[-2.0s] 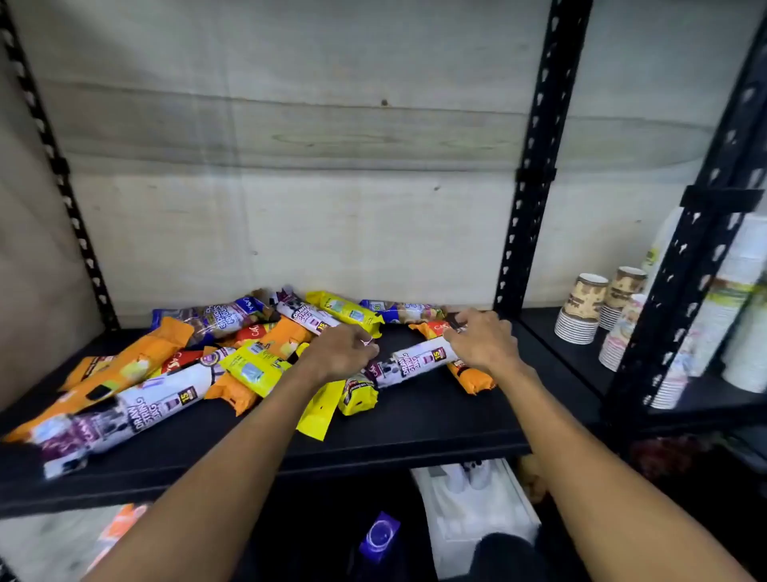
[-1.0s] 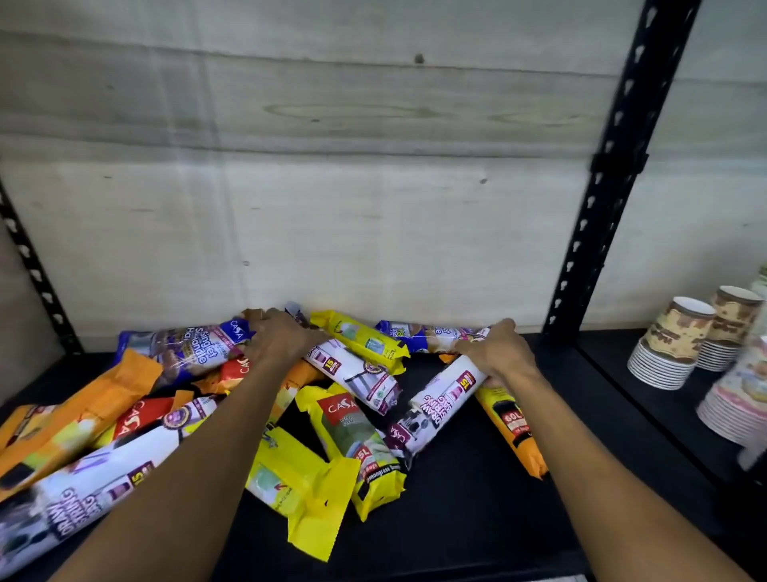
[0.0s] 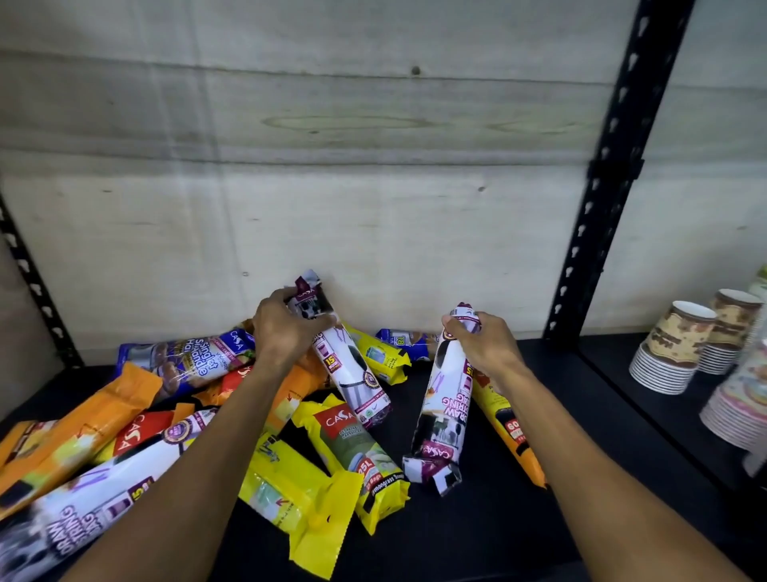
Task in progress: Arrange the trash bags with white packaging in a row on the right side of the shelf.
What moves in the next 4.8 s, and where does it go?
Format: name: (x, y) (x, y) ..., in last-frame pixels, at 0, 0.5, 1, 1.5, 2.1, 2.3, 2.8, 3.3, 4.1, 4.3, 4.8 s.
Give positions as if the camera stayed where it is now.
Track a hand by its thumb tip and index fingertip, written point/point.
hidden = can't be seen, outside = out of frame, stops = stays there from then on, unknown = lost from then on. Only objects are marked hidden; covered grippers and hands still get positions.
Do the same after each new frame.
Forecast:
white and purple trash bag pack: (446, 396) (541, 390) (621, 406) (602, 408) (607, 401) (613, 360) (604, 351) (602, 402) (605, 413) (609, 418) (588, 412)
white and purple trash bag pack: (342, 355) (448, 357) (559, 402) (556, 422) (548, 420) (547, 418) (546, 418) (545, 425) (545, 423) (549, 427) (561, 433)
left hand: (337, 316)/(295, 291) (449, 305)/(416, 284) (557, 352)/(527, 335) (547, 368)/(523, 355) (549, 382)/(513, 354) (546, 382)/(511, 355) (544, 381)/(506, 353) (543, 382)/(504, 356) (537, 387)/(516, 355) (540, 391)/(517, 359) (476, 362)/(467, 355)
right hand: (444, 315)/(451, 334) (506, 306)/(519, 327) (568, 327)/(596, 361) (543, 333)/(559, 355) (550, 346)/(572, 341) (586, 305)/(608, 288) (616, 336)/(624, 344) (622, 403)/(602, 407) (560, 379)/(565, 367) (561, 384)/(566, 370) (526, 374)/(529, 372)

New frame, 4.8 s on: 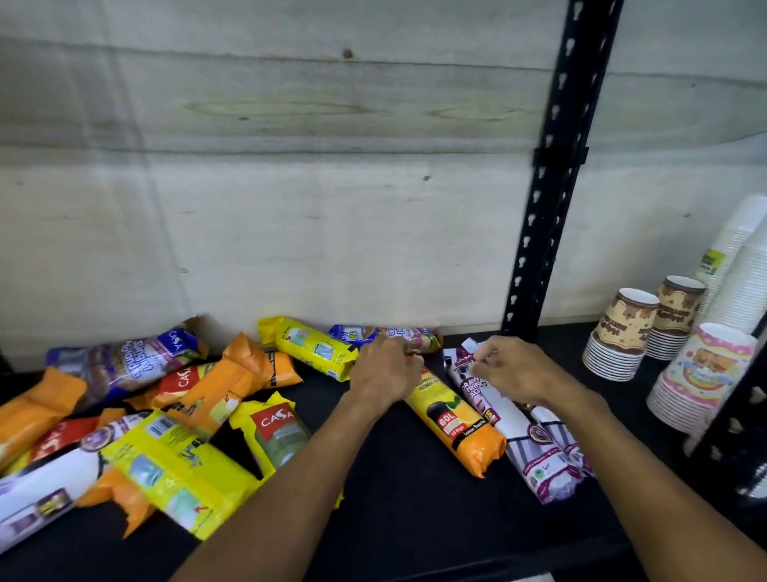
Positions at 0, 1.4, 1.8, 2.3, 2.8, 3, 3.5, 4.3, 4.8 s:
white and purple trash bag pack: (512, 424) (484, 378) stops
white and purple trash bag pack: hidden (15, 517) (15, 517) (15, 517) (0, 520) (0, 526) outside (366, 373) (447, 427)
orange and yellow trash bag pack: (442, 412) (155, 352) (70, 379) (41, 407) (79, 423) stops
left hand: (419, 355)/(414, 348) (152, 370)/(150, 335) (58, 402)/(50, 373) (46, 427)/(39, 400) outside outside outside (321, 355)/(330, 308) (415, 384)/(424, 360)
right hand: (468, 365)/(474, 363) (183, 367)/(186, 329) (109, 390)/(102, 358) (102, 407)/(93, 376) (7, 519)/(6, 466) (19, 546)/outside outside (341, 392)/(389, 358) (425, 414)/(466, 406)

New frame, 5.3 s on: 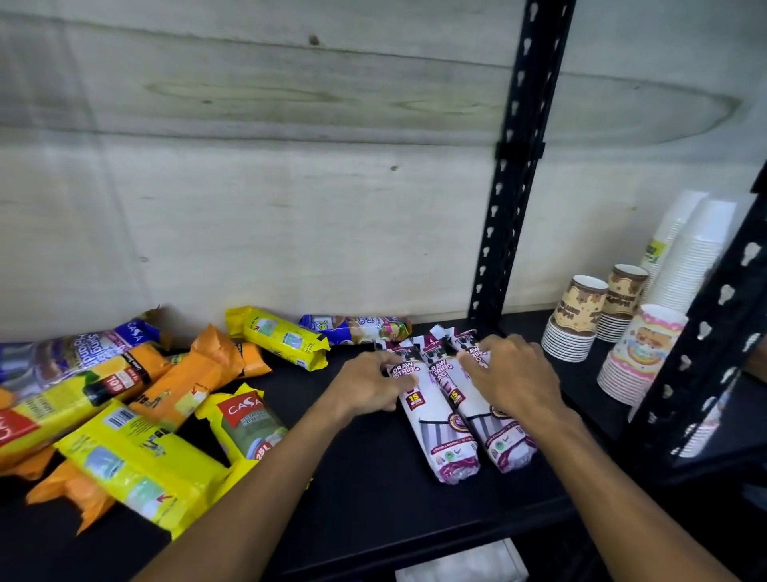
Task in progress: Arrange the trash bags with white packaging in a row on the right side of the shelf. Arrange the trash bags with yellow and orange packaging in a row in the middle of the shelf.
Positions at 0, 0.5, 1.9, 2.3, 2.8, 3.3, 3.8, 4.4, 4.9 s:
white and purple trash bag pack: (485, 362) (487, 374) (519, 379) stops
white and purple trash bag pack: (477, 403) (477, 403) (489, 392) stops
white and purple trash bag pack: (427, 409) (439, 407) (455, 395) stops
orange and yellow trash bag pack: (174, 396) (174, 396) (174, 396) (174, 396) (174, 396) (174, 396) (174, 396) (174, 396) (142, 423)
yellow trash bag pack: (150, 468) (150, 468) (150, 468) (136, 478) (160, 369) (286, 304) (305, 304) (306, 304) (310, 309)
left hand: (417, 379)/(404, 360) (437, 396)/(409, 357) (226, 356)/(214, 350) (118, 412)/(104, 405) (123, 342)/(120, 332) (231, 309)/(242, 288) (259, 316)/(266, 286) (209, 327)/(207, 309) (128, 440)/(108, 419)
right hand: (460, 348)/(482, 346) (461, 370)/(481, 343) (290, 371)/(309, 359) (94, 519)/(166, 424) (157, 403)/(174, 331) (283, 319)/(282, 279) (304, 321)/(304, 285) (292, 316)/(299, 281) (178, 366)/(204, 356)

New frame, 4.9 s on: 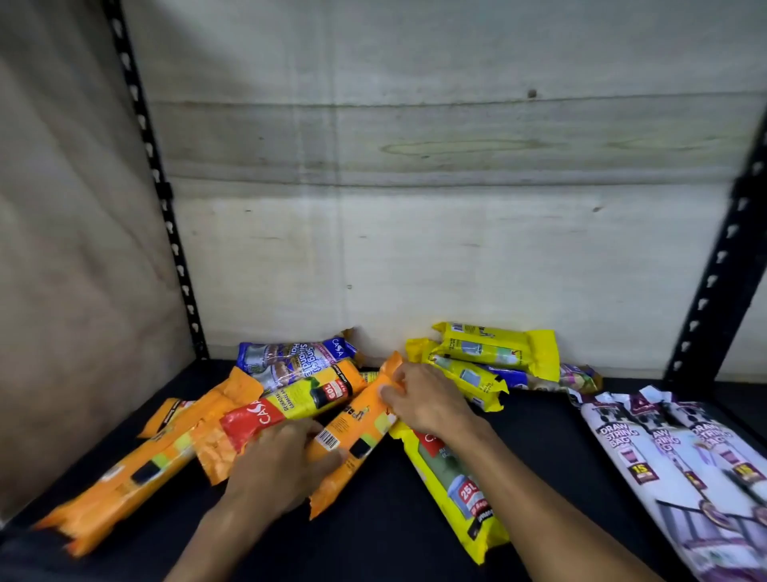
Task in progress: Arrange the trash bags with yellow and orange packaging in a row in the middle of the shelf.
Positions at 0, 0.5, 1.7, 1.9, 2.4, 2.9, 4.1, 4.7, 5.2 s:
orange and yellow trash bag pack: (354, 432) (359, 411) (582, 505) (579, 509) (579, 506) (573, 497) (585, 504) (698, 570) (698, 570)
orange and yellow trash bag pack: (150, 462) (150, 462) (150, 462) (150, 462) (150, 462) (150, 462) (226, 381) (488, 428) (529, 465)
left hand: (350, 446)/(328, 422) (364, 438)/(347, 383) (387, 497)/(379, 455) (388, 487)/(377, 454) (390, 493)/(380, 454) (372, 471)/(373, 455) (210, 398)/(208, 372) (481, 424)/(485, 414) (481, 476)/(487, 465)
right hand: (380, 386)/(394, 379) (351, 360)/(382, 375) (553, 439)/(567, 400) (523, 436)/(558, 412) (538, 431)/(549, 395) (526, 431)/(536, 399) (524, 431)/(532, 423) (501, 371)/(486, 378) (524, 404)/(541, 395)

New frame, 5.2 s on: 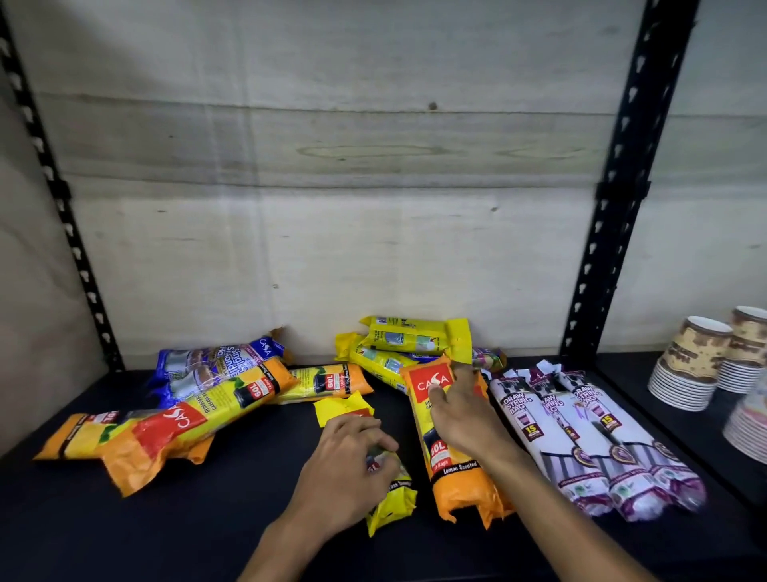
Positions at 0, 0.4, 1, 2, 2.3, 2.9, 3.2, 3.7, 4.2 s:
orange and yellow trash bag pack: (206, 412) (206, 412) (206, 412) (331, 392) (389, 415) (454, 405) (470, 427) (472, 438) (468, 436)
orange and yellow trash bag pack: (443, 438) (438, 444) (439, 453) stops
yellow and green trash bag pack: (372, 462) (347, 465) stops
left hand: (396, 450)/(402, 441) (369, 468)/(379, 461) (328, 433)/(330, 426) (311, 411)/(323, 375) (367, 423)/(386, 392) (314, 448)/(312, 424) (317, 448)/(314, 423) (313, 443)/(315, 426) (193, 467)/(181, 453)
right hand: (435, 383)/(452, 375) (435, 412)/(446, 395) (432, 411)/(450, 381) (444, 362)/(424, 396) (418, 383)/(405, 386) (460, 398)/(457, 375) (478, 419)/(471, 396) (441, 397)/(456, 375) (432, 408)/(444, 371)

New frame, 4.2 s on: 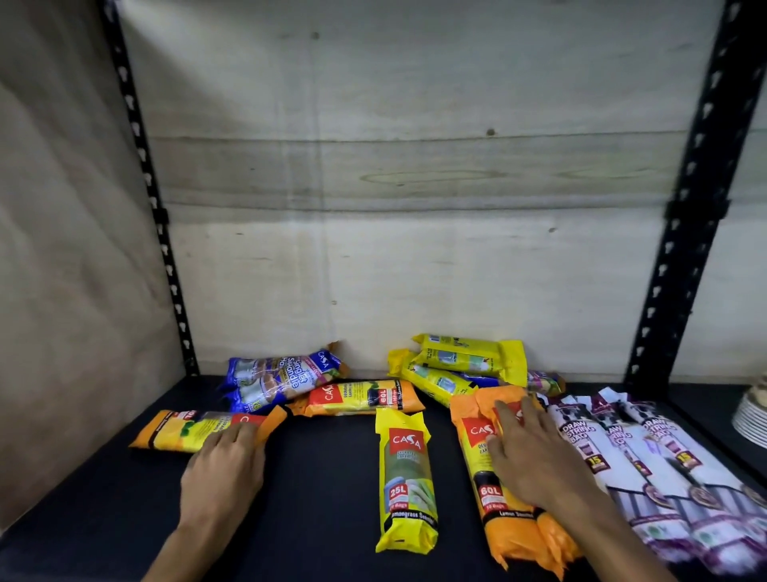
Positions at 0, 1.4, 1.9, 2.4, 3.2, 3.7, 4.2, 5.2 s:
orange and yellow trash bag pack: (527, 462) (537, 447) stops
orange and yellow trash bag pack: (206, 431) (450, 417) (465, 441) (449, 446) (440, 474) stops
orange and yellow trash bag pack: (356, 397) (356, 397) (356, 397) (356, 397) (363, 378) (340, 357) (334, 360) (368, 350)
left hand: (261, 468)/(250, 454) (406, 326)/(402, 329) (445, 397)/(428, 379) (435, 408)/(421, 386) (357, 386)/(340, 377) (329, 395)/(321, 371) (329, 408)/(320, 381) (343, 391)/(347, 367)
right hand: (489, 429)/(500, 392) (430, 415)/(431, 415) (436, 449)/(466, 420) (426, 455)/(450, 433) (422, 398)/(438, 400) (386, 393)/(398, 381) (385, 393)/(395, 386) (422, 362)/(430, 336)

